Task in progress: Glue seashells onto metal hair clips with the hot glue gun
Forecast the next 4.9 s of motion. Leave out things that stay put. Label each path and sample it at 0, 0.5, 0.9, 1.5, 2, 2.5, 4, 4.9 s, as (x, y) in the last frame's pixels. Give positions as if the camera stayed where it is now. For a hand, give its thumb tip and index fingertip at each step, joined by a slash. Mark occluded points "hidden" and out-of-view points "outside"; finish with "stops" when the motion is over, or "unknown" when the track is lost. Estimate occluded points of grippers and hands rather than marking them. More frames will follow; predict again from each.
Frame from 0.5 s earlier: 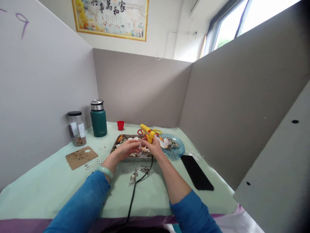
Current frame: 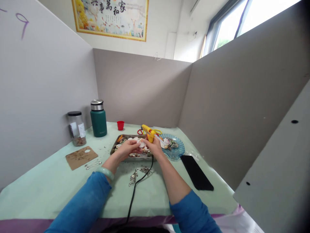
yellow hot glue gun: (150, 132) (146, 134) (145, 135) (144, 136) (143, 137) (142, 137) hidden (142, 138)
flat pinkish-white seashell: (141, 143) (131, 136) stops
left hand: (142, 144)/(143, 145) (133, 134)/(133, 137) (131, 133)/(132, 136) (131, 134)/(131, 136) (133, 134)/(133, 137) stops
right hand: (143, 140)/(145, 140) (142, 140)/(142, 139) (141, 141)/(141, 143) stops

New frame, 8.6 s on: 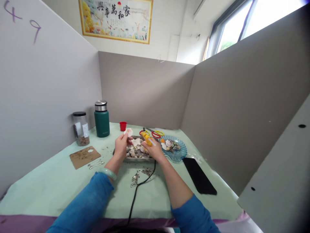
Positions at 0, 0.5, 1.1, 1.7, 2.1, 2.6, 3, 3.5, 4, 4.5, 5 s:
yellow hot glue gun: (147, 138) (143, 150) stops
flat pinkish-white seashell: (129, 132) (134, 135) (140, 136) (142, 139) (142, 141) stops
left hand: (129, 132)/(130, 135) (134, 134)/(136, 136) (139, 136)/(137, 144) (142, 139)/(142, 139) (143, 140)/(141, 142) (142, 140)/(141, 139) stops
right hand: (143, 143)/(146, 141) (142, 141)/(141, 141) (147, 138)/(147, 137) (146, 138)/(146, 138) (145, 138)/(146, 139) (145, 138)/(145, 140) stops

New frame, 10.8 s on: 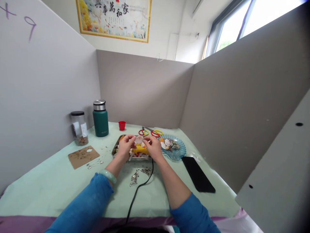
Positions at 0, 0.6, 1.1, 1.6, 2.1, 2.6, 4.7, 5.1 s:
yellow hot glue gun: (141, 150) (141, 150) (141, 150) (141, 150) (141, 150) (141, 150) (156, 130) (158, 129)
flat pinkish-white seashell: (139, 140) (154, 134) (164, 143) (164, 144) (164, 144) (163, 144) (168, 142) (168, 142)
left hand: (137, 137)/(135, 138) (137, 137)/(136, 137) (137, 138)/(136, 137) (137, 138)/(137, 138) (138, 138)/(137, 138) (138, 138)/(137, 138) (137, 142)/(136, 142) (139, 143)/(137, 142)
right hand: (144, 140)/(143, 140) (160, 135)/(158, 136) (168, 140)/(167, 141) (167, 141)/(166, 142) (165, 143)/(164, 144) (168, 144)/(167, 145) (152, 134)/(153, 138) (155, 132)/(152, 135)

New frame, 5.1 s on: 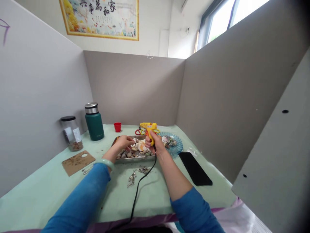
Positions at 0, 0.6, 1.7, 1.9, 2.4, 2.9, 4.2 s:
yellow hot glue gun: (150, 128) (149, 130) (145, 131) (145, 132) (144, 135) (144, 135) (142, 138)
small white seashell: (134, 140) (134, 143) (134, 143) (135, 143) (130, 140) (128, 139) (127, 139)
left hand: (136, 143)/(134, 143) (134, 144)/(136, 141) (135, 144)/(135, 142) (135, 143)/(135, 141) (132, 140)/(132, 138) (130, 139)/(127, 138) (130, 139)/(128, 138)
right hand: (150, 131)/(147, 134) (147, 134)/(147, 139) (145, 135)/(143, 138) (143, 137)/(140, 138) (142, 139)/(142, 145) (140, 140)/(140, 145) (139, 143)/(137, 145)

